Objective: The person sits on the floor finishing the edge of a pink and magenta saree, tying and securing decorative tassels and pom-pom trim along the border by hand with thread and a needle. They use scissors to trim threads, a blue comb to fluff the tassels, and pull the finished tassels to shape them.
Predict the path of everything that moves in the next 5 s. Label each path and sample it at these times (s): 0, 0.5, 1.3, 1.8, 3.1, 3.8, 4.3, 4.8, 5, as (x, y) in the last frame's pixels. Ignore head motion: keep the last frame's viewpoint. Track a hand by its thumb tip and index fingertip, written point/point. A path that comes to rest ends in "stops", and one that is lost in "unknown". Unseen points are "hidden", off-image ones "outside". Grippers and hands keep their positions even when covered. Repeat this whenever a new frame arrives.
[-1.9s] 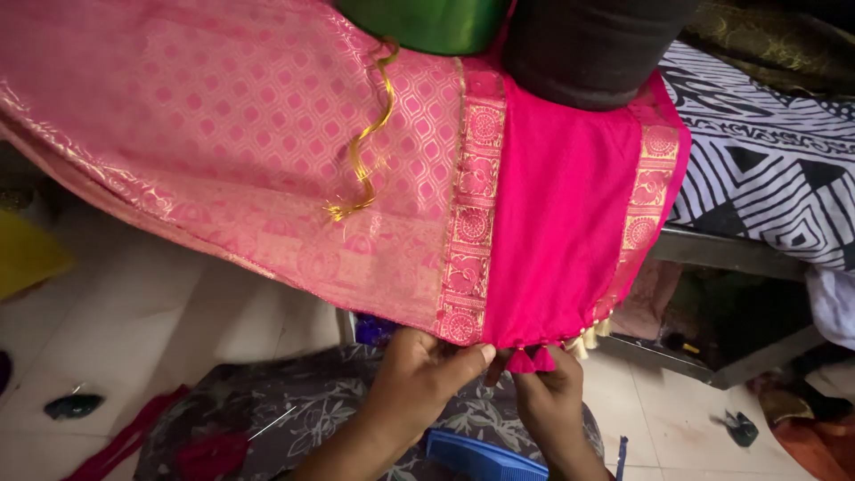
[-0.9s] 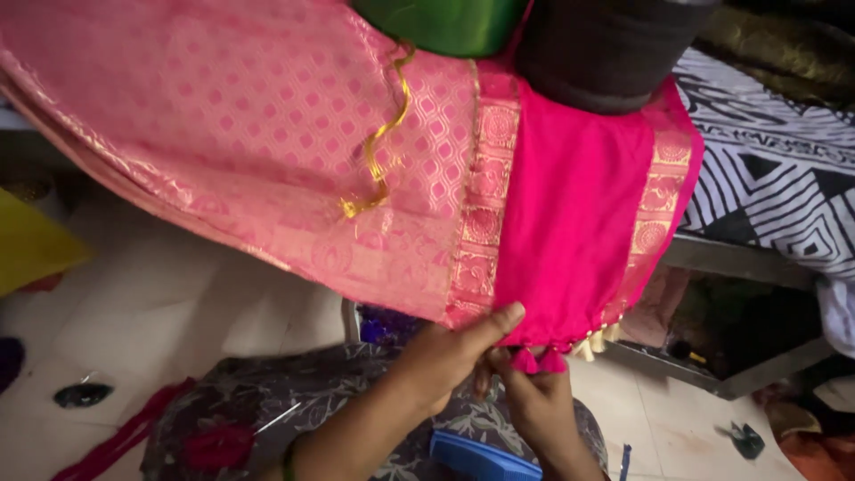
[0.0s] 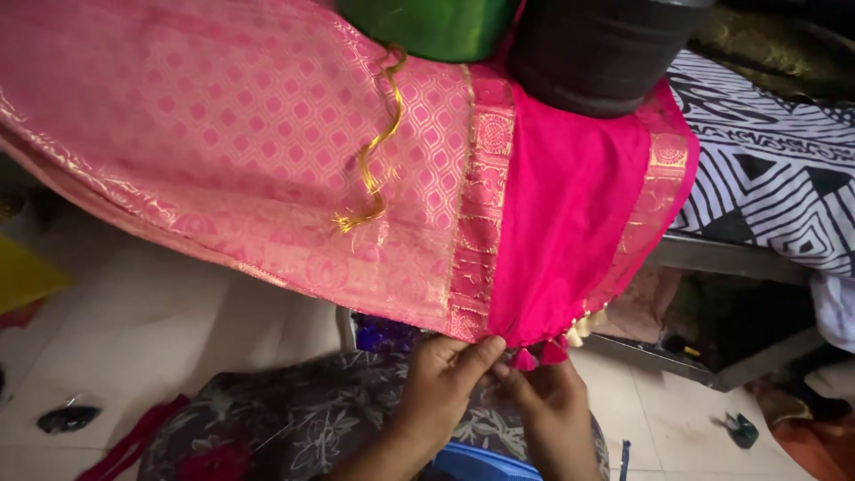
pink and magenta saree: (394, 180) (390, 182) (391, 173) (393, 177) (401, 164) (389, 156) stops
blue plastic comb: (485, 464) (485, 464) (485, 464) (485, 464) (495, 468) (576, 356) (559, 392) (556, 354) (566, 351)
pale gold thread bundle: hidden hidden (486, 357) (554, 345) (460, 362) (462, 364) (469, 344) (469, 326) (463, 366)
thin metal needle: hidden (525, 350) (582, 284) hidden hidden hidden hidden hidden hidden
left hand: (494, 342)/(503, 351) (489, 343)/(502, 354) (487, 326)/(502, 345) (487, 352)/(496, 339) (484, 322)/(486, 309) (483, 314)/(483, 326) (481, 313)/(484, 320) (478, 312)/(481, 311) (486, 315)/(486, 319)
right hand: (504, 371)/(511, 340) (547, 346)/(552, 339) (607, 276)/(616, 276) (712, 328)/(704, 344) (498, 421)/(492, 411) (562, 382)/(535, 340) (545, 386)/(522, 360) (548, 365)/(524, 336) (543, 376)/(522, 345)

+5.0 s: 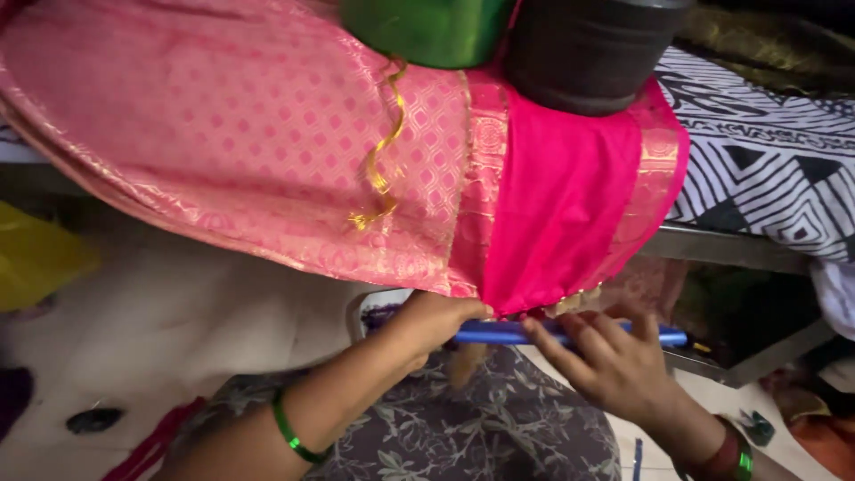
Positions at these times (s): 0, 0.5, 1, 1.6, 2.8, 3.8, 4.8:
pink and magenta saree: (381, 160) (374, 162) (379, 159) (368, 169) (374, 175) (367, 163) (393, 182)
blue plastic comb: (564, 334) (559, 372) (512, 438) hidden hidden hidden hidden
pale gold thread bundle: (466, 361) (476, 337) (461, 340) (467, 344) hidden hidden hidden
left hand: (487, 310)/(487, 314) (484, 308)/(487, 302) (475, 301)/(481, 295) (473, 356)/(466, 339) (473, 336)/(474, 347) (489, 334)/(489, 351) (472, 336)/(474, 346)
right hand: (545, 366)/(522, 336) (546, 376)/(519, 359) (497, 443)/(505, 432) (483, 324)/(478, 320) (434, 306)/(430, 299) (518, 331)/(528, 326) (471, 392)/(456, 342)

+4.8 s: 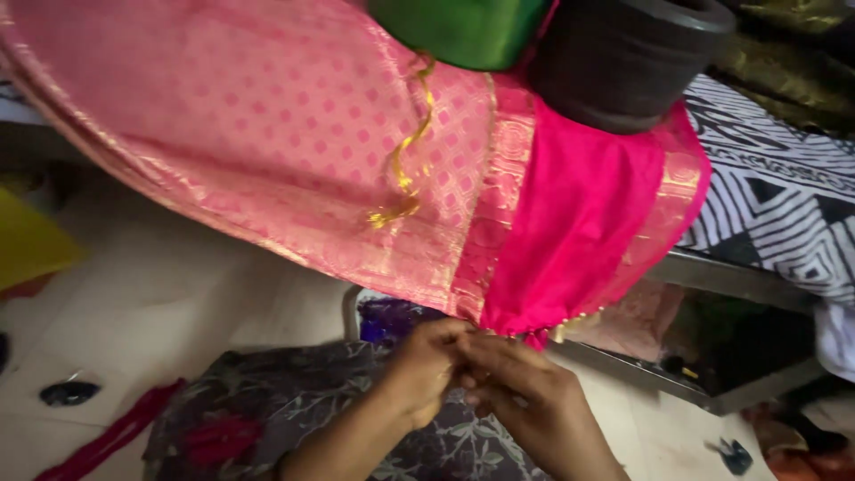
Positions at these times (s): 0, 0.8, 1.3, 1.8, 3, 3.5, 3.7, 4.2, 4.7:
pink and magenta saree: (407, 174) (403, 180) (386, 175) (377, 170) (386, 171) (380, 173) (391, 179) (396, 173) (392, 165)
pale gold thread bundle: hidden (464, 372) (451, 376) hidden hidden (444, 362) (447, 351) (455, 344) (474, 341)
left hand: (478, 339)/(480, 349) (481, 332)/(486, 346) (478, 359)/(472, 370) (451, 339)/(456, 334) (450, 342)/(442, 338) (452, 346)/(456, 341) (458, 346)/(458, 342) (475, 342)/(467, 336) (479, 350)/(467, 338)
right hand: (477, 399)/(465, 347) (472, 408)/(492, 348) (519, 351)/(506, 334) (445, 326)/(424, 308) (454, 330)/(441, 314) (484, 349)/(481, 335) (493, 367)/(469, 353) (485, 322)/(482, 310) (495, 333)/(486, 329)

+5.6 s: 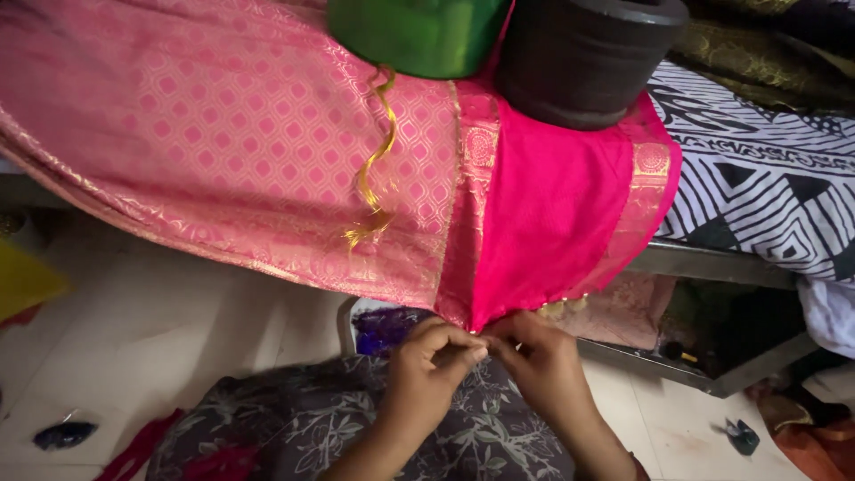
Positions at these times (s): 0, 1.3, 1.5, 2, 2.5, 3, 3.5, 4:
pink and magenta saree: (381, 176) (382, 177) (378, 178) (389, 171) (382, 171) (383, 169) (395, 160) (386, 169)
pale gold thread bundle: (472, 350) (479, 354) (472, 352) (480, 368) (471, 350) (475, 337) (467, 356) (473, 354)
left hand: (482, 351)/(477, 348) (465, 370)/(473, 354) (481, 369)/(476, 358) (474, 339)/(487, 310) (463, 325)/(453, 327) (476, 332)/(479, 326) (462, 331)/(463, 332) (475, 341)/(469, 345)
right hand: (491, 344)/(490, 338) (501, 322)/(502, 317) (497, 326)/(505, 323) (497, 353)/(498, 343) (509, 352)/(489, 337) (493, 359)/(492, 346) (484, 336)/(485, 311) (493, 352)/(485, 335)

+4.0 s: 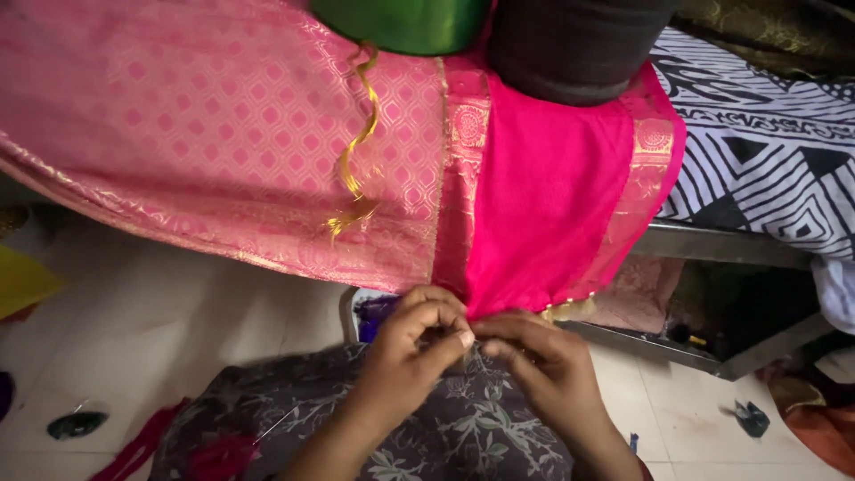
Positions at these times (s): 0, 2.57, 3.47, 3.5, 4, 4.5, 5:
black-handled scissors: hidden (540, 399) (556, 365) (555, 365) (522, 348) hidden hidden
pale gold thread bundle: (468, 350) (454, 327) (449, 322) (450, 322) (439, 327) (426, 350) (469, 346)
left hand: (469, 337)/(463, 341) (445, 332)/(440, 333) (448, 329)/(459, 329) (447, 330)/(459, 329) (444, 333)/(448, 332) (418, 325)/(437, 327) (452, 327)/(448, 297)
right hand: (488, 348)/(479, 330) (588, 477)/(570, 456) (593, 441)/(607, 399) (584, 436)/(600, 390) (536, 412)/(567, 384) (542, 480)/(526, 453) (499, 335)/(516, 316)

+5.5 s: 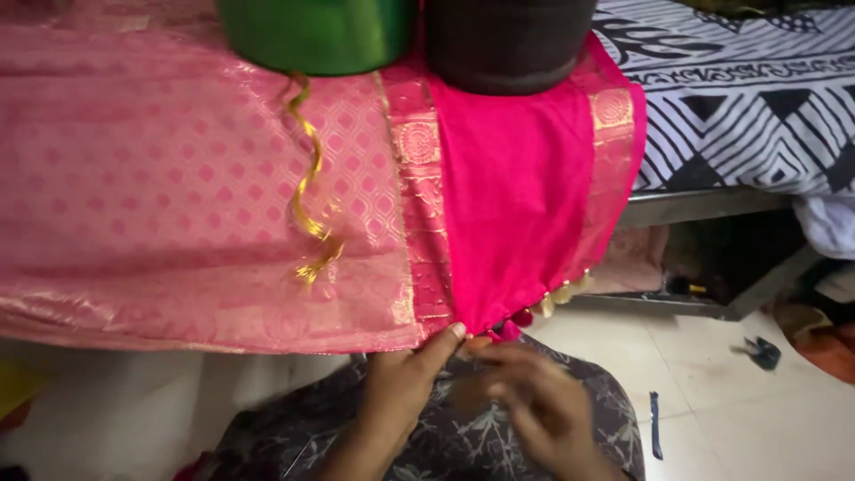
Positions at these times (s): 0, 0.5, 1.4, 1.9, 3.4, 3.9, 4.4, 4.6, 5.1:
pink and magenta saree: (327, 207) (296, 200) (313, 204) (320, 209) (314, 210) (302, 207) (312, 202) (316, 201) (324, 199)
pale gold thread bundle: (474, 391) (531, 393) hidden hidden hidden (440, 382) (443, 364) (474, 322) (465, 369)
thin metal needle: hidden hidden hidden hidden (481, 365) (490, 328) (498, 296) (499, 298) (512, 383)
left hand: (458, 330)/(462, 319) (468, 323)/(477, 319) (436, 349)/(437, 332) (443, 372)/(448, 362) (465, 368)/(472, 353) (434, 349)/(454, 374) (437, 333)/(454, 338) (450, 346)/(461, 356) (430, 372)/(437, 347)
right hand: (495, 388)/(487, 380) (547, 391)/(542, 383) (468, 351)/(459, 345) (478, 362)/(471, 354) (508, 351)/(508, 330) (467, 354)/(475, 349) (506, 289)/(511, 286) (523, 288)/(528, 280) (543, 369)/(541, 364)

